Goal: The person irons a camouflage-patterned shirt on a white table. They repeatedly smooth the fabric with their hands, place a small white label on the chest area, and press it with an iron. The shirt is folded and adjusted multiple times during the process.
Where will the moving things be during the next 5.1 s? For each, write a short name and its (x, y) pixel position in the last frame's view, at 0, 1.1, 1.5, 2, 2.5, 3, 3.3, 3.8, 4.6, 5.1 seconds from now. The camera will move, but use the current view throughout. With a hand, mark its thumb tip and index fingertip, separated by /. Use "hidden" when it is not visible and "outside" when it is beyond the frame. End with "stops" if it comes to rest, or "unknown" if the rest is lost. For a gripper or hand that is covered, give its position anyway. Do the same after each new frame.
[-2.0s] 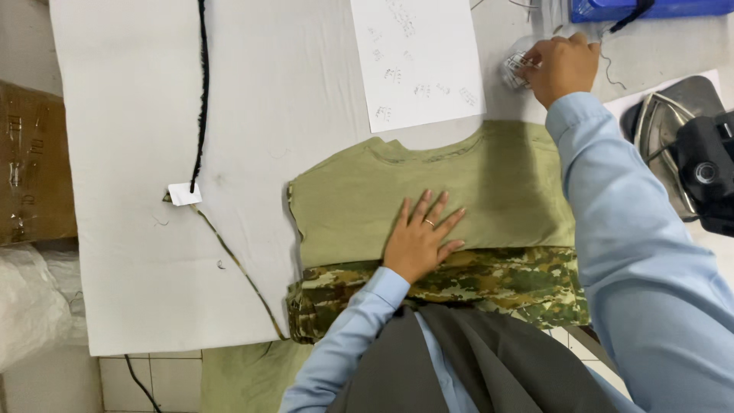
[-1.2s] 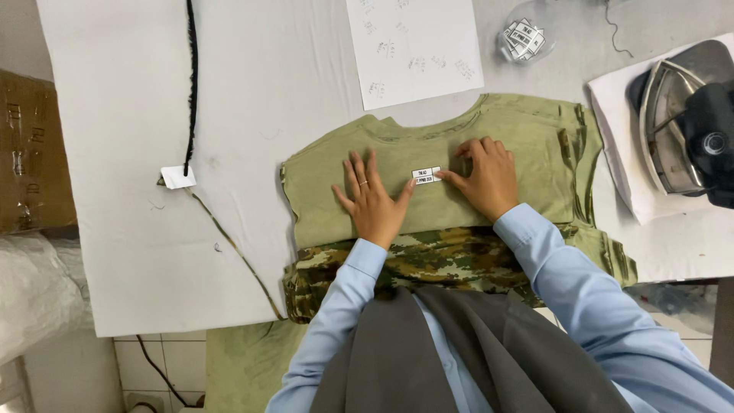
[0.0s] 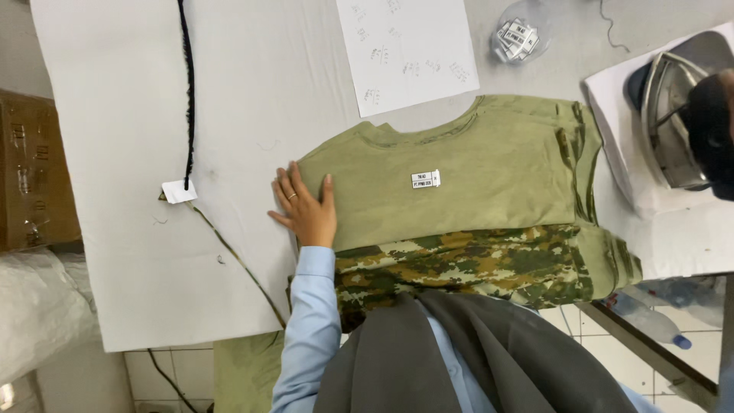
black and steel steam iron: (695, 124) (637, 139) (698, 124) (711, 126) stops
olive and camouflage shirt: hidden hidden hidden (431, 292) (429, 290) (421, 283) (437, 287) (437, 223) (441, 217) (434, 224)
left hand: (329, 184)/(294, 170) (302, 180)/(299, 169) (318, 187)/(305, 174) (431, 301)/(421, 282) (423, 278)/(412, 271) (368, 288)/(371, 278) (328, 285)/(332, 270) (321, 161)/(320, 166) (324, 214)/(306, 199) (468, 259)/(477, 224)
right hand: (708, 135)/(733, 133) (599, 108)/(617, 87) (708, 48)/(694, 65) (443, 277)/(447, 273) (446, 268)/(453, 270) (489, 270)/(477, 263) (556, 261)/(550, 248) (538, 135)/(535, 123) (556, 181)/(564, 164) (493, 162)/(497, 144)

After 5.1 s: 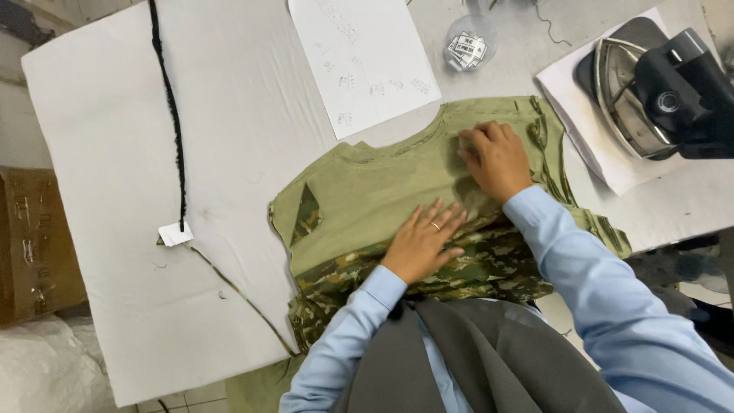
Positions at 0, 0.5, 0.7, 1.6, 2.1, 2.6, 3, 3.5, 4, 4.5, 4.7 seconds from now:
black and steel steam iron: (667, 100) (667, 100) (667, 100) (667, 100) (667, 100) (667, 100) (667, 100) (667, 100) (648, 95) (432, 166) (407, 178)
small white printed label: hidden hidden hidden hidden hidden (415, 183) (406, 187) stops
left hand: (457, 255)/(460, 220) (382, 198)/(355, 175) (344, 200)/(317, 178) (342, 195)/(310, 173) (403, 205)/(384, 173) (351, 197)/(320, 176) (396, 200)/(343, 171) (396, 203)/(347, 171) (309, 201)/(277, 189) (296, 190)/(293, 195) (296, 191)/(293, 195)
right hand: (466, 160)/(466, 143) (460, 145)/(464, 135) (462, 145)/(466, 142) (476, 169)/(493, 135) (461, 48)/(467, 43) (424, 189)/(426, 173) (423, 186)/(431, 167) (419, 190)/(434, 173) (658, 38)/(636, 63) (402, 214)/(395, 183) (376, 232)/(369, 201)

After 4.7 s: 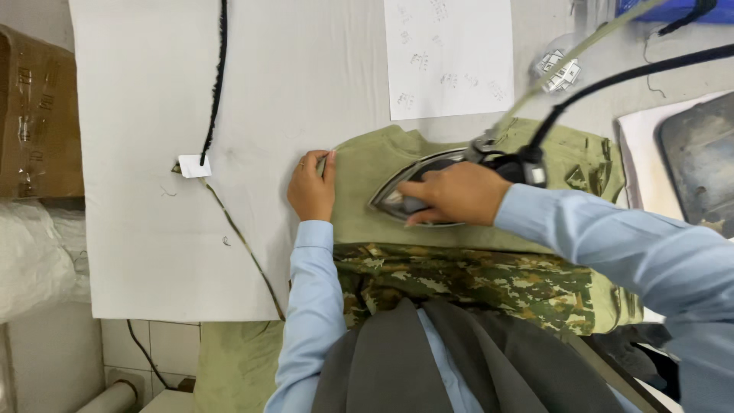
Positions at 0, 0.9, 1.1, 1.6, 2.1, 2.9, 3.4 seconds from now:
black and steel steam iron: (459, 187) (733, 200) stops
olive and camouflage shirt: hidden hidden (439, 274) (447, 275) (416, 274) (443, 230) (441, 233)
left hand: (332, 161)/(327, 164) (397, 245)/(391, 233) (443, 315)/(443, 291) (379, 314)/(380, 306) (394, 299)/(413, 289) (330, 167)/(332, 159) (333, 218)/(306, 195)
right hand: (409, 231)/(410, 197) (471, 291)/(473, 279) (450, 282)/(451, 279) (521, 296)/(519, 281) (428, 306)/(427, 285) (575, 178)/(573, 154) (556, 209)/(582, 194)

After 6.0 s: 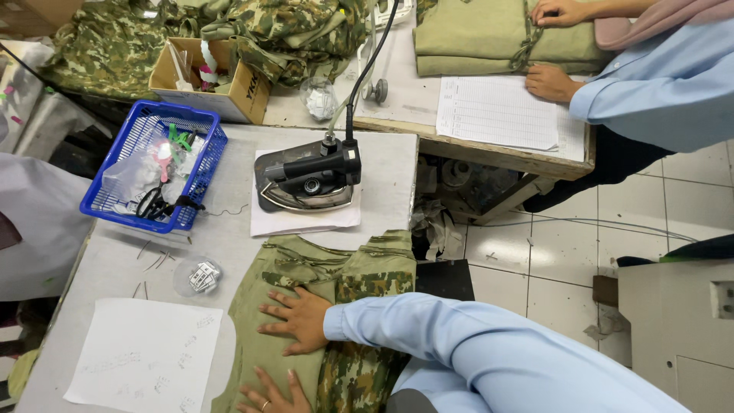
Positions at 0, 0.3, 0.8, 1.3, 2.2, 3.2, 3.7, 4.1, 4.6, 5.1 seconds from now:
black and steel steam iron: (312, 178) (312, 178) (312, 178) (312, 178) (312, 178) (312, 178) (312, 178) (312, 178) (308, 184) (249, 384)
small white printed label: hidden hidden hidden hidden hidden (244, 374) (253, 396) stops
right hand: (284, 360)/(258, 333) (284, 362)/(258, 335) (284, 361)/(258, 334) (274, 320)/(260, 290) (273, 311)/(261, 281) (255, 353)/(251, 352) (271, 376)/(269, 354) (269, 378)/(267, 355) (273, 173)/(291, 173) outside

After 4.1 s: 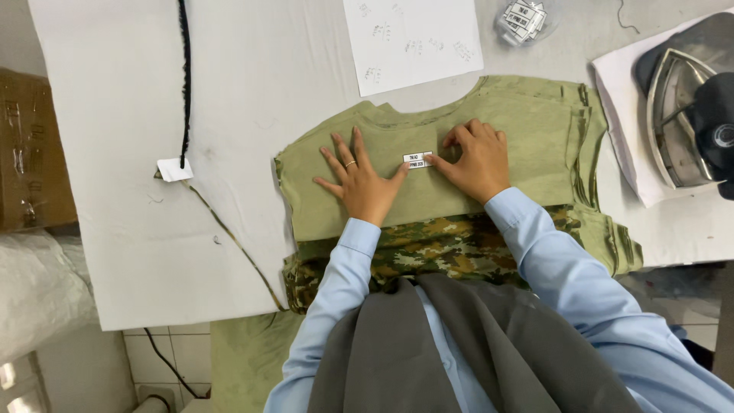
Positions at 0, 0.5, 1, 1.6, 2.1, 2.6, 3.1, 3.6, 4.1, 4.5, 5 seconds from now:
black and steel steam iron: (700, 124) (702, 125) (437, 157) (708, 118) (723, 119) stops
olive and camouflage shirt: hidden hidden hidden hidden hidden (429, 249) (423, 213) (438, 200) (432, 209) stops
left hand: (407, 173)/(357, 136) (320, 162)/(291, 144) (293, 165)/(280, 151) (294, 174)/(279, 160) (377, 223)/(370, 207) (373, 256)/(374, 242) (309, 152)/(305, 153) (304, 165)/(287, 161) (349, 186)/(334, 160) (312, 165)/(279, 140) (401, 180)/(391, 145)
right hand: (430, 166)/(451, 154) (733, 69)/outside (389, 206)/(391, 165) (677, 81)/(725, 83) (468, 257)/(471, 252) (486, 255)/(479, 233) (504, 120)/(521, 119) (526, 120)/(553, 106) (508, 157)/(541, 121) (539, 52)/(545, 41) (483, 73)/(484, 58)

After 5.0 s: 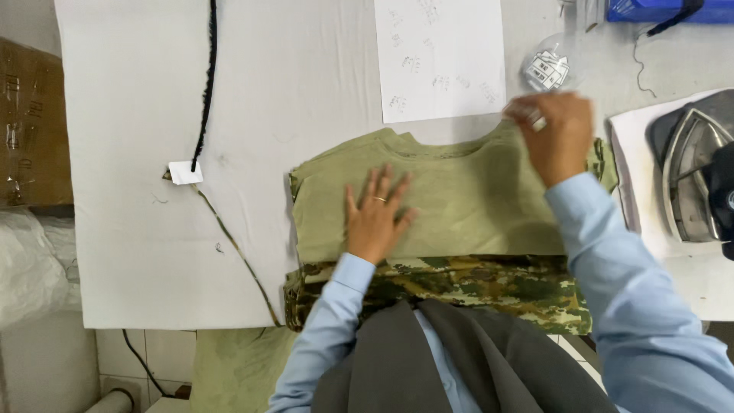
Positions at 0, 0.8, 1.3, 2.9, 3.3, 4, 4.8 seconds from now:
black and steel steam iron: (706, 178) (706, 178) (723, 185) outside stops
small white printed label: (531, 117) (430, 196) (433, 196) (433, 196) (433, 196) (433, 196) hidden
olive and camouflage shirt: hidden hidden hidden hidden (440, 294) (444, 278) (446, 247)
left hand: (417, 213)/(410, 177) (420, 210)/(377, 169) (331, 189)/(304, 165) (366, 232)/(360, 223) (418, 289)/(422, 277) (317, 255)/(330, 242) (331, 206)/(297, 188)
right hand: (508, 120)/(511, 107) (440, 206)/(467, 198) outside (516, 277)/(512, 269) (451, 300)/(467, 299) (574, 268)/(563, 238) (556, 199)/(579, 186)

